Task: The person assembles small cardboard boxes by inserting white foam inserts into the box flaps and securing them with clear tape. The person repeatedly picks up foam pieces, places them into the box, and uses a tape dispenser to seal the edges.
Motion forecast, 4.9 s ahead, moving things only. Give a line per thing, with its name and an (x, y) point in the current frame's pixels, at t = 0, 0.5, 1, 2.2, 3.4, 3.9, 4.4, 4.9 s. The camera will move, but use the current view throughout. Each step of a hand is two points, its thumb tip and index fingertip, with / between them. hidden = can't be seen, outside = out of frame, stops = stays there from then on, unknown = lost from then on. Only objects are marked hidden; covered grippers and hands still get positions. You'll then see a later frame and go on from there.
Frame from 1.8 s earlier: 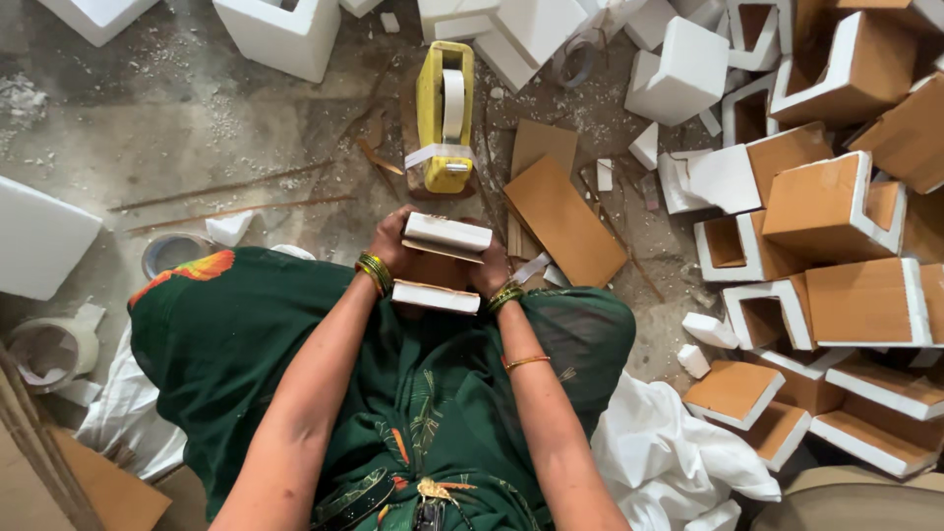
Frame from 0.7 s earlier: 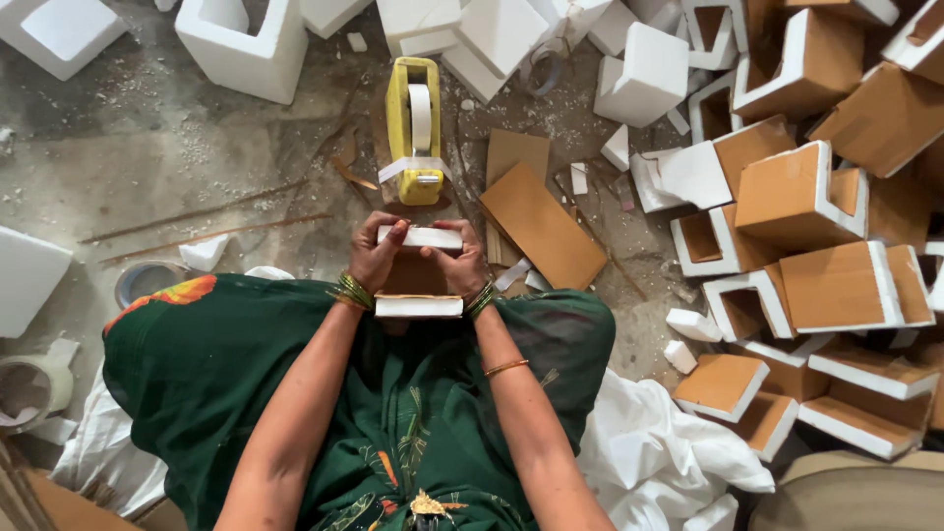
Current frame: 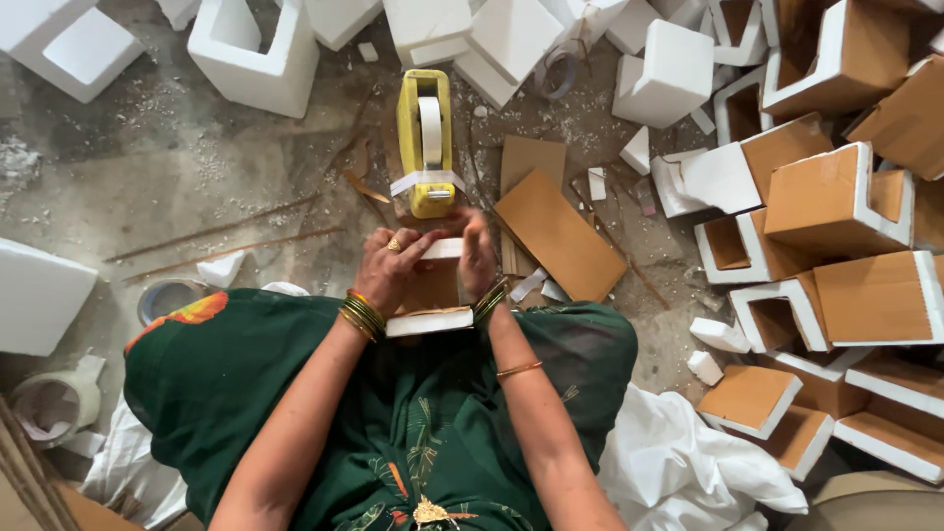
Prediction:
U-shaped foam insert covered with brown cardboard: (429, 285) (427, 289) (437, 282) (439, 283) (435, 286) (441, 292) (445, 285) (431, 254)
left hand: (421, 267)/(439, 230) (423, 272)/(435, 242) (436, 273)/(427, 233) (437, 260)/(435, 229) (425, 260)/(417, 232) (429, 268)/(412, 239) (422, 272)/(417, 242) (410, 288)/(388, 278)
right hand: (471, 226)/(457, 210) (454, 259)/(454, 253) (462, 267)/(465, 257) (465, 220)/(457, 206) (432, 274)/(446, 274) (433, 227)/(450, 226) (479, 211)/(483, 210) (445, 162)/(446, 170)

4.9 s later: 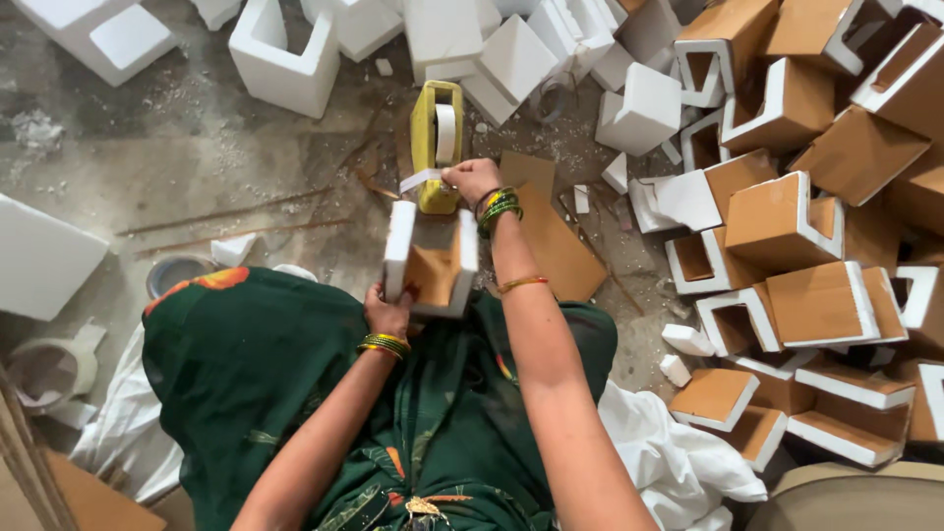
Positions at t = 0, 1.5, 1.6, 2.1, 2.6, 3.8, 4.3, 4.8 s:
U-shaped foam insert covered with brown cardboard: (431, 261) (446, 274) (457, 301) (435, 291) (446, 332) (460, 405) (461, 408) (425, 383)
left hand: (411, 291)/(389, 283) (418, 302)/(382, 269) (422, 320)/(387, 286) (407, 321)/(374, 290) (412, 350)/(383, 314) (428, 388)/(464, 384) (424, 392)/(456, 392) (399, 364)/(402, 316)
right hand: (448, 171)/(449, 180) (500, 221)/(473, 228) (493, 233)/(476, 244) (422, 221)/(418, 225) (437, 233)/(434, 238) (477, 360)/(462, 314) (462, 311)/(459, 314) (478, 385)/(451, 310)

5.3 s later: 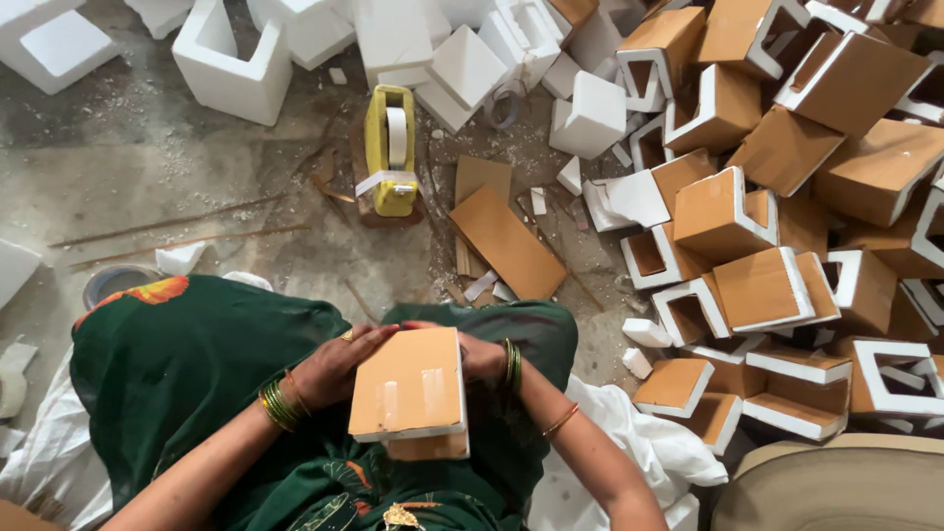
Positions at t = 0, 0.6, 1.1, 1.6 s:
left hand: (378, 371)/(393, 327) (365, 307)/(331, 262) (371, 308)/(354, 274) (321, 160)/(294, 125)
right hand: (436, 376)/(406, 326) (745, 83)/(841, 35) (503, 293)/(525, 227) (534, 270)/(488, 253)

